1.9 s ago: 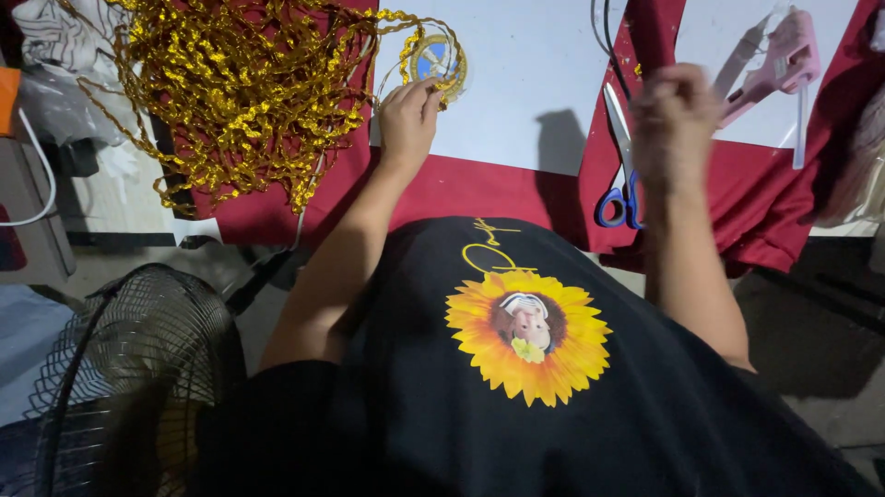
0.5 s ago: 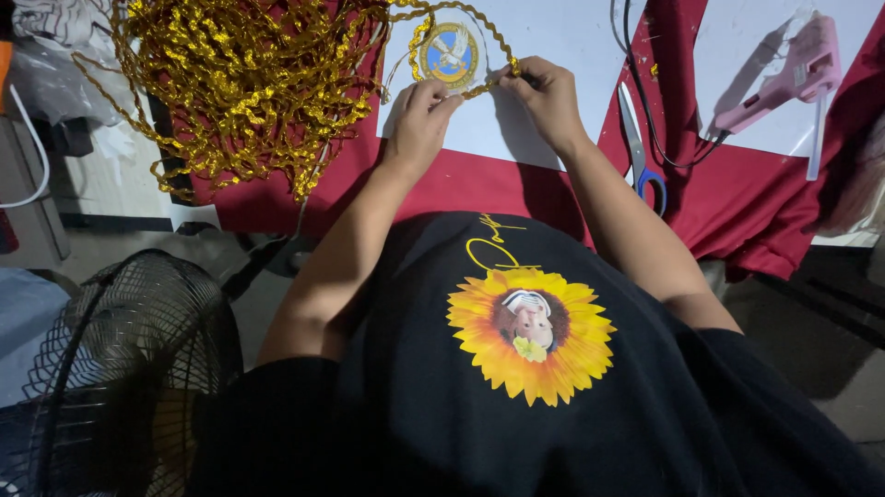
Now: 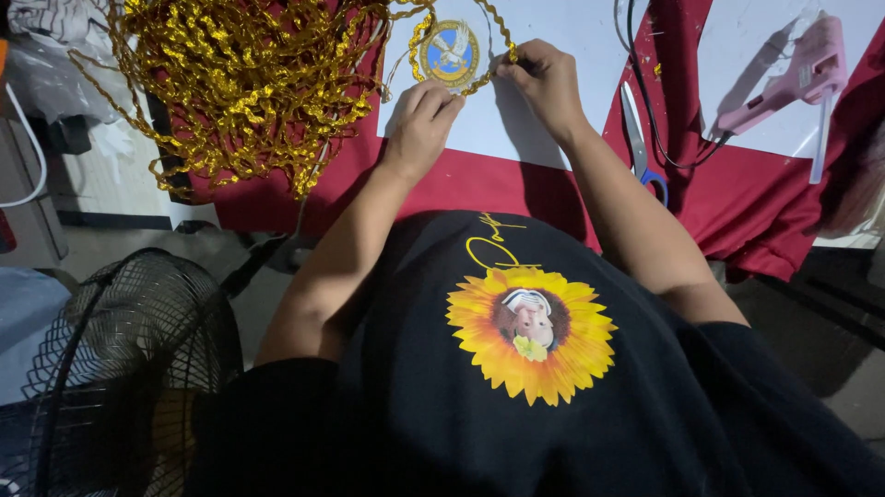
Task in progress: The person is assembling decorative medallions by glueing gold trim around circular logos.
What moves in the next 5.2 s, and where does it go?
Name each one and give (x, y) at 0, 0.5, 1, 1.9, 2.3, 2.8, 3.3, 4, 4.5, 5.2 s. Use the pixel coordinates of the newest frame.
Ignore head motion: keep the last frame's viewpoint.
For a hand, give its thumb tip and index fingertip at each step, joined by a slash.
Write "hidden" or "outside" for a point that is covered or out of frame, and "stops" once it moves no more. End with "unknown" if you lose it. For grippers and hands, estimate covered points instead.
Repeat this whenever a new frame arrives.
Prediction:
gold wavy trim strand: (491, 73) (487, 70) (488, 62) (485, 51) (485, 47) (486, 48) (487, 47) (481, 67) stops
left hand: (455, 112)/(462, 101) (455, 111)/(463, 93) (456, 115)/(470, 87) (462, 108)/(476, 77) (462, 109)/(477, 76) (461, 109)/(476, 76) (462, 109)/(475, 78) (440, 101)/(441, 92) (449, 125)/(456, 105) (449, 124)/(453, 105)
right hand: (502, 67)/(503, 65) (498, 60)/(507, 52) (494, 54)/(501, 43) (488, 47)/(493, 33) (488, 48)/(497, 34) (509, 74)/(500, 53) (496, 81)/(481, 58) (501, 99)/(482, 72) (486, 115)/(464, 91) (486, 124)/(464, 97)

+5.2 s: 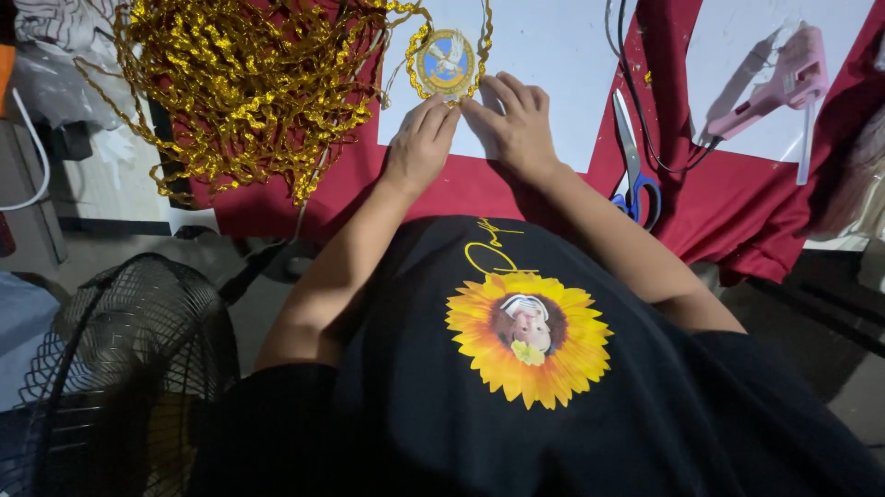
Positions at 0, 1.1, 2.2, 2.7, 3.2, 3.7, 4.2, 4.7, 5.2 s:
left hand: (450, 125)/(454, 106) (450, 124)/(451, 111) (456, 99)/(457, 93) (431, 75)/(425, 80) (446, 126)/(432, 131) (468, 128)/(475, 122) (513, 111)/(513, 103) (527, 98)/(523, 96) (540, 101)/(557, 104)
right hand: (486, 125)/(465, 97) (478, 131)/(465, 100) (483, 144)/(467, 110) (479, 138)/(461, 102) (475, 126)/(458, 90) (507, 117)/(502, 108) (540, 130)/(534, 100) (538, 155)/(538, 110) (607, 125)/(604, 112)

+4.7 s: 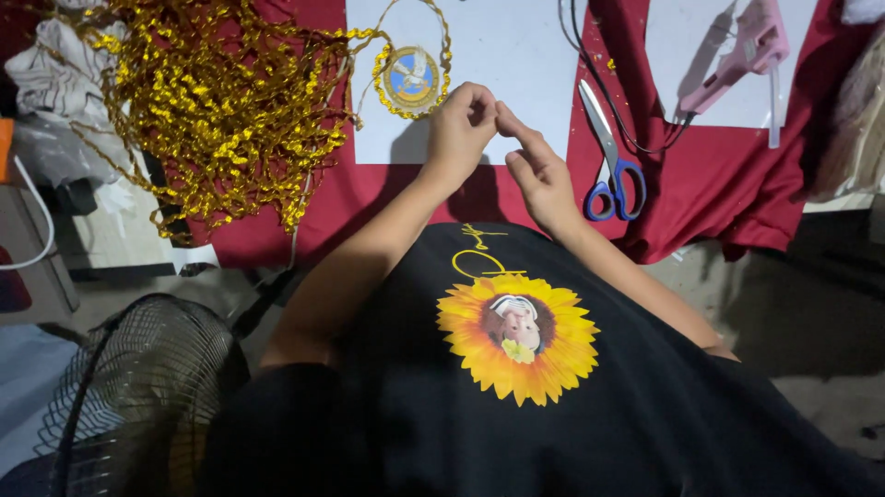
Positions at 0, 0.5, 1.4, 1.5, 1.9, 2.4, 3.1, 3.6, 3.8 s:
gold wavy trim strand: (445, 75) (445, 75) (445, 75) (445, 75) (445, 75) (445, 75) (435, 49) (449, 55) (447, 45)
left hand: (495, 106)/(490, 104) (509, 106)/(526, 107) (516, 102)/(534, 88) (521, 106)/(535, 86) (536, 113)/(535, 118) (465, 147)/(470, 144) (446, 149)/(438, 109) (394, 92)/(370, 59) (395, 84)/(366, 48)
right hand: (510, 159)/(504, 116) (574, 122)/(568, 110) (577, 118)/(580, 88) (561, 130)/(560, 92) (526, 185)/(525, 166) (523, 116)/(506, 96) (440, 76)/(443, 56) (452, 79)/(449, 77) (449, 75)/(448, 62)

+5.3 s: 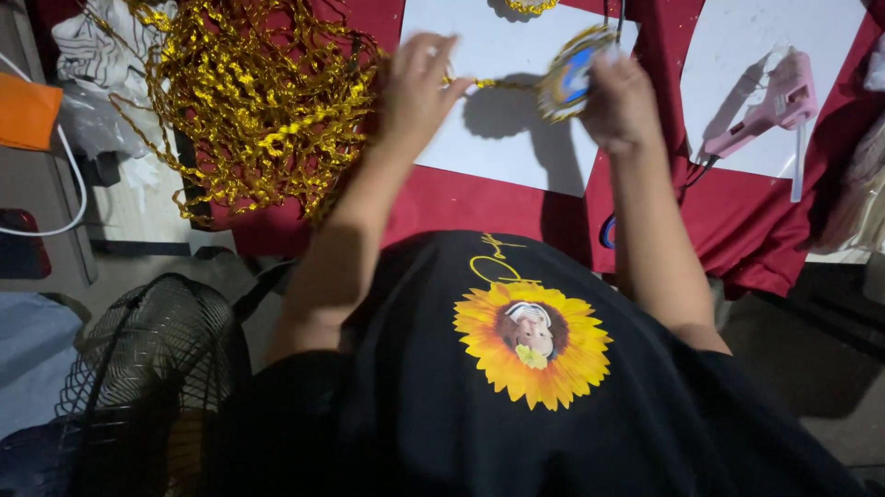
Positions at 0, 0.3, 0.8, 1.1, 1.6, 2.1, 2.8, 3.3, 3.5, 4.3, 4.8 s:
round blue and gold logo medallion: (577, 75) (679, 36) (809, 35) (751, 36) (465, 123) (450, 97) (455, 87) stops
gold wavy trim strand: (491, 84) (520, 62) (550, 82) (491, 55) (505, 57) (503, 116) (491, 103) (426, 97) (434, 97) (431, 95) (435, 75)
left hand: (467, 80)/(454, 36) (362, 73)/(362, 72) (419, 105)/(420, 94) (285, 27)/(300, 36) (461, 113)/(449, 85) (451, 138)/(457, 128) (451, 146)/(449, 126) (441, 123)/(437, 124) (449, 126)/(439, 126) (449, 125)/(439, 126) (453, 115)/(442, 114)
right hand: (592, 59)/(581, 49) (711, 26)/(684, 24) (860, 19)/(823, 14) (788, 36)/(761, 29) (488, 97)/(482, 102) (534, 106)/(531, 88) (510, 89)/(516, 81) (459, 138)/(457, 115) (487, 146)/(487, 114) (522, 79)/(525, 73) (742, 139)/(770, 152)

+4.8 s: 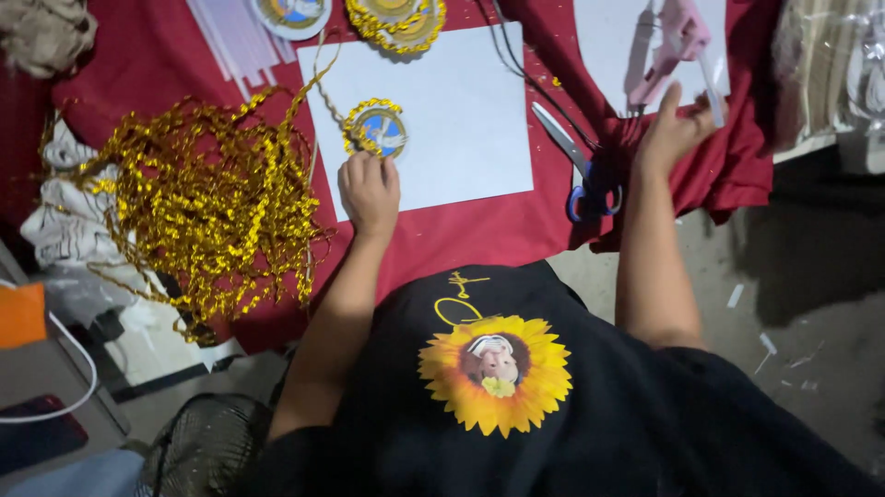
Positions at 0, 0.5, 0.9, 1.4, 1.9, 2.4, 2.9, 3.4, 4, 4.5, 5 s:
pink hot glue gun: (679, 37) (755, 49) (760, 45) (759, 68) (438, 164) (428, 161) (429, 161) (433, 158) (440, 154) (449, 145) (454, 136)
right hand: (677, 86)/(708, 90) (723, 51)/(720, 50) (720, 54)/(728, 48) (727, 99)/(716, 62) (457, 163)/(466, 173) (449, 158)/(461, 165) (448, 155)/(458, 161) (454, 153)/(458, 158) (462, 146)/(465, 152) (471, 139)/(482, 148) (473, 130)/(485, 139)

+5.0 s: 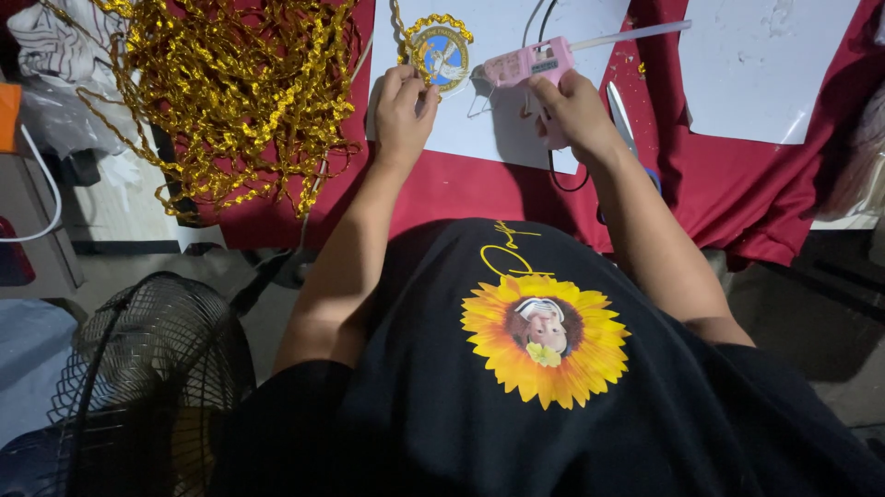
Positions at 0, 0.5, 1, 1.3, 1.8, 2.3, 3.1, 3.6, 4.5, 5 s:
gold wavy trim strand: (411, 55) (410, 56) (410, 55) (411, 54) (410, 58) (412, 61) (430, 71) (472, 98) (473, 81) (475, 77)
pink hot glue gun: (534, 66) (536, 60) (533, 52) (611, 54) (713, 63) (777, 60) stops
left hand: (434, 89)/(423, 89) (435, 88)/(423, 91) (434, 89)/(423, 90) (436, 88)/(424, 89) (434, 92)/(424, 92) (436, 93)/(426, 93) (435, 96)/(431, 86) (439, 108)/(439, 99) (438, 112)/(446, 97) (439, 113)/(449, 93)
right hand: (534, 79)/(540, 94) (537, 72)/(535, 82) (532, 72)/(542, 86) (592, 84)/(596, 84) (673, 89)/(683, 90) (732, 83)/(779, 77) (441, 70)/(450, 62) (495, 91)/(491, 88) (491, 69)/(493, 63) (491, 65)/(494, 59)

